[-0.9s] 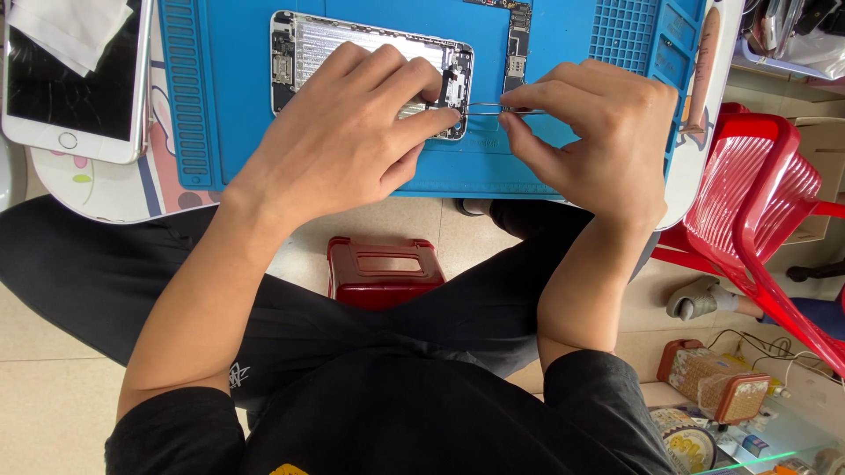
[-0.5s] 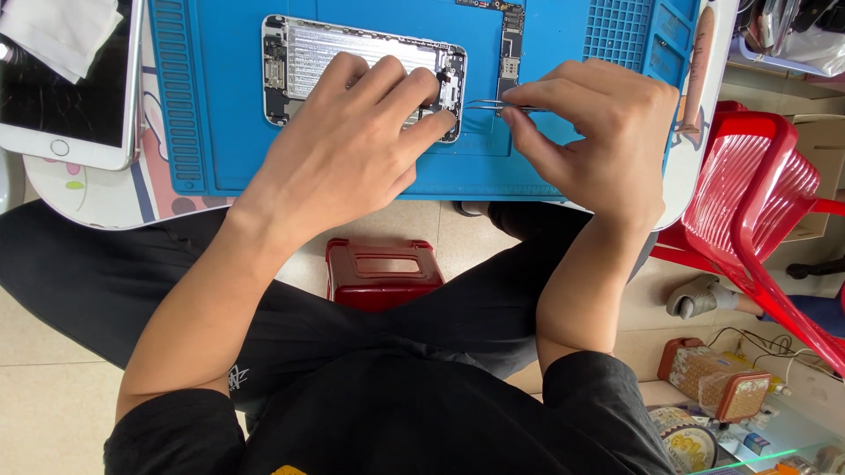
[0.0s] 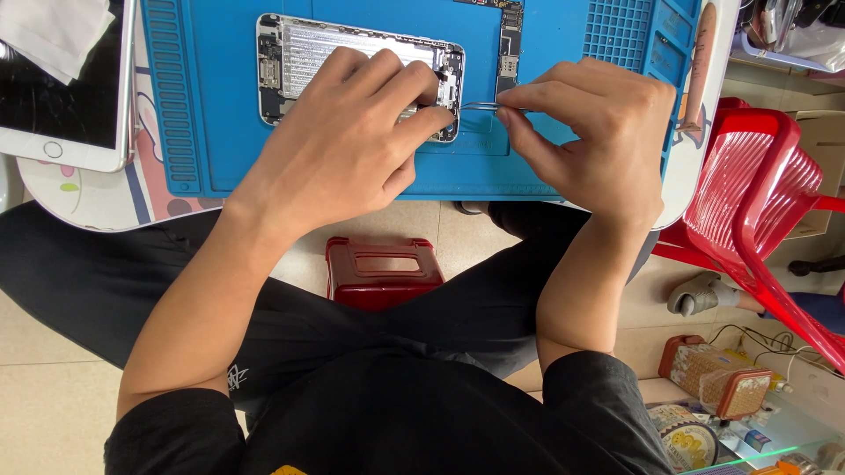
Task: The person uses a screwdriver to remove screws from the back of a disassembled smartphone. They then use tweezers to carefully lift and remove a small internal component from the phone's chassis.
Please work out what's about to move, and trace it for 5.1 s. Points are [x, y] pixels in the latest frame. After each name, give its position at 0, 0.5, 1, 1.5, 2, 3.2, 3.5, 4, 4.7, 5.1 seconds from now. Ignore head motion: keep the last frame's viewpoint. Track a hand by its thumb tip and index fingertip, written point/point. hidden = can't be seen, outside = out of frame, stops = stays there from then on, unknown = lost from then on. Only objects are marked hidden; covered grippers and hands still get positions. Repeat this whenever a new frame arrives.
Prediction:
silver smartphone chassis: [360, 77] [361, 77] [360, 77] [361, 77] [365, 78] [369, 83] [375, 94] [379, 104] [340, 58] [335, 63]
curved metal tweezers: [516, 107] [513, 109] [540, 91] [561, 78] [486, 148] [463, 158] [460, 178] [465, 181] [485, 126] [469, 111]
left hand: [407, 132]/[434, 113] [407, 130]/[440, 113] [407, 132]/[441, 108] [404, 134]/[423, 111] [402, 136]/[404, 126] [404, 135]/[403, 31] [411, 131]/[407, 50] [414, 113]/[407, 80] [372, 38]/[365, 41] [381, 45]/[372, 27]
right hand: [500, 94]/[499, 103] [497, 95]/[496, 105] [526, 82]/[527, 85] [552, 74]/[545, 40] [449, 153]/[439, 142] [458, 147]/[425, 140] [467, 164]/[426, 151] [471, 164]/[425, 147] [463, 142]/[456, 103] [448, 92]/[445, 90]

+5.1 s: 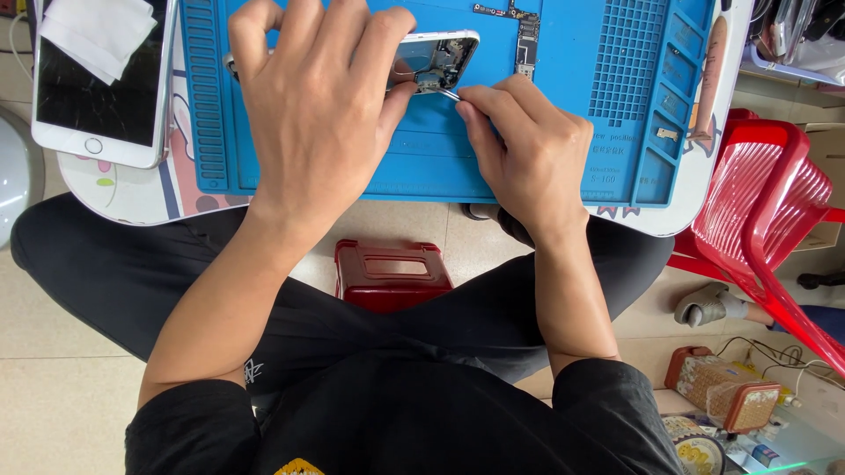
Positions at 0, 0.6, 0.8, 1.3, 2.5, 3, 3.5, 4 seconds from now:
silver smartphone chassis: [359, 69] [352, 69] [354, 75] [354, 66] [352, 56] [351, 57] [350, 47] [346, 41]
curved metal tweezers: [485, 116] [479, 115] [480, 115] [479, 113] [476, 112] [486, 105] [463, 131] [483, 117]
left hand: [402, 53]/[397, 36] [373, 40]/[422, 44] [394, 56]/[394, 93] [393, 46]/[393, 92] [397, 55]/[397, 88] [393, 56]/[393, 86] [406, 52]/[396, 83] [397, 72]/[392, 78]
right hand: [465, 98]/[462, 96] [466, 93]/[459, 97] [465, 90]/[461, 97] [464, 91]/[460, 98] [460, 89]/[458, 101] [468, 93]/[466, 93] [418, 129]/[423, 87] [422, 120]/[452, 49]

